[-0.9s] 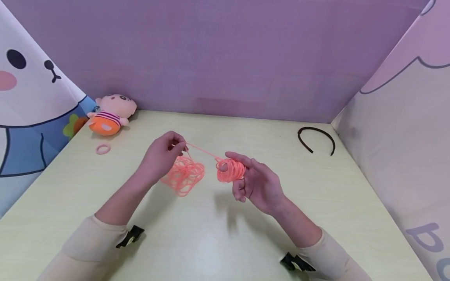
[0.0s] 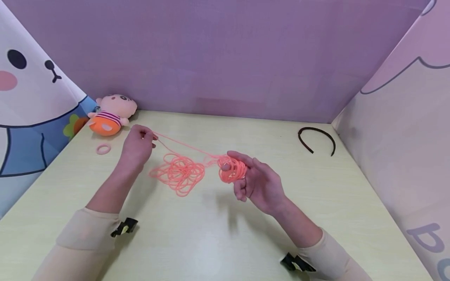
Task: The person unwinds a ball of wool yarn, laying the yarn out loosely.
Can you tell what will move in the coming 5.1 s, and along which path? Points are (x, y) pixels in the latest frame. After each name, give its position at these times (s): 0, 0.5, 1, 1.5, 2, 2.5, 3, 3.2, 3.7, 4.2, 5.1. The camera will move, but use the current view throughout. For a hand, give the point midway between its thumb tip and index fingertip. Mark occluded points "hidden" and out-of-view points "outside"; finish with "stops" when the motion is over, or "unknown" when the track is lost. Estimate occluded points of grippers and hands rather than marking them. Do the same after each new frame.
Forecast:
coral pink wool yarn ball: (232, 169) (232, 169) (233, 169) (233, 168) (233, 169) (235, 169) (236, 170) (236, 171) (243, 164) (252, 160) (268, 158)
left hand: (148, 133) (175, 139) (205, 165) (208, 172) (205, 170) (193, 155) (174, 139) (168, 134) (164, 133) (156, 131) (142, 129)
right hand: (238, 157) (239, 156) (239, 156) (239, 155) (240, 155) (240, 155) (240, 155) (240, 155) (246, 151) (263, 150) (277, 149)

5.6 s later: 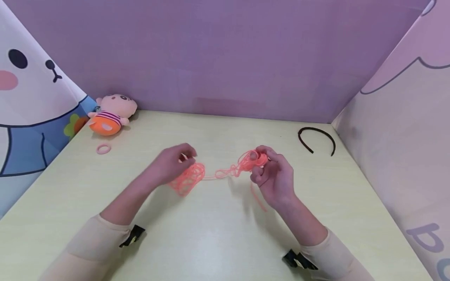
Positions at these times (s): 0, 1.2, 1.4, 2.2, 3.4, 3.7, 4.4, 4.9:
coral pink wool yarn ball: (252, 161) (255, 159) (258, 163) (282, 155) (279, 158) (262, 164) (241, 179) (244, 168)
left hand: (192, 159) (187, 166) (179, 160) (172, 154) unknown
right hand: (262, 151) (263, 146) (257, 150) (284, 139) (278, 141) (261, 147) (235, 172) (241, 158)

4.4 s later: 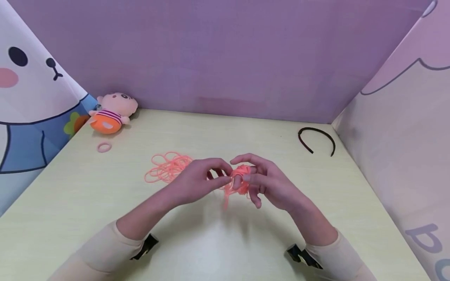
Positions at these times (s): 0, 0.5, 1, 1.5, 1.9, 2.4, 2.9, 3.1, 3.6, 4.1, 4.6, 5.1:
coral pink wool yarn ball: (241, 179) (244, 167) (244, 165) (250, 151) (250, 165) (249, 174) (255, 175) (257, 176) (270, 170) (264, 175) (261, 180) (264, 180)
left hand: (229, 177) (218, 167) (219, 169) (206, 168) (196, 159) (185, 143) (166, 127) (160, 123) (137, 117) (196, 158) (235, 184) (221, 166)
right hand: (236, 171) (241, 158) (245, 153) (266, 143) (258, 156) (247, 167) (248, 173) (252, 172) (268, 165) (261, 169) (257, 173) (259, 173)

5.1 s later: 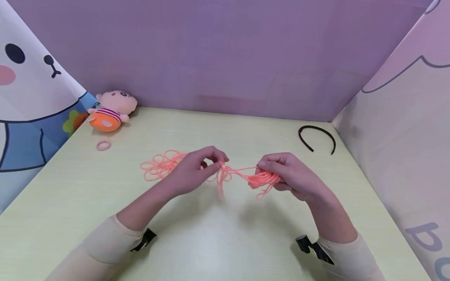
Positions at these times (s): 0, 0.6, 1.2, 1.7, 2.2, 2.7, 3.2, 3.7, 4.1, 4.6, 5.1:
coral pink wool yarn ball: (264, 180) (266, 171) (262, 155) (249, 172) (246, 181) (254, 172) (253, 172) (258, 157) (268, 150) (272, 153) hidden
left hand: (221, 165) (177, 124) (203, 199) (229, 172) (212, 157) (190, 134) (174, 123) (170, 120) (163, 118) (151, 113) unknown
right hand: (258, 172) (265, 168) (265, 149) (252, 166) (244, 176) (245, 174) (247, 173) (260, 150) (278, 138) (277, 146) unknown

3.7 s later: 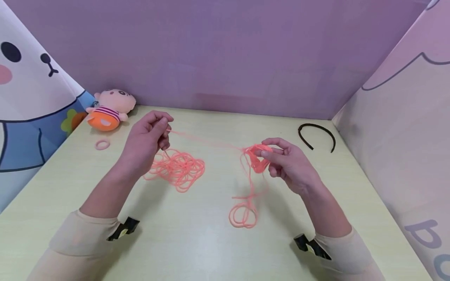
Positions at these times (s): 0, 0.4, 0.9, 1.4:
coral pink wool yarn ball: (258, 157) (268, 149) (272, 153) hidden
left hand: (169, 120) (162, 117) (149, 112) unknown
right hand: (260, 149) (278, 137) (277, 145) unknown

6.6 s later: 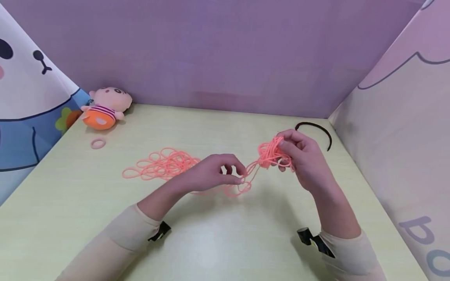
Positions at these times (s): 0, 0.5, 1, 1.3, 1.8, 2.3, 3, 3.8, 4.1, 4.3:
left hand: (242, 178) (245, 187) (243, 197) (234, 166) (225, 142) (230, 131) (218, 102) (244, 158) (244, 163) (234, 151)

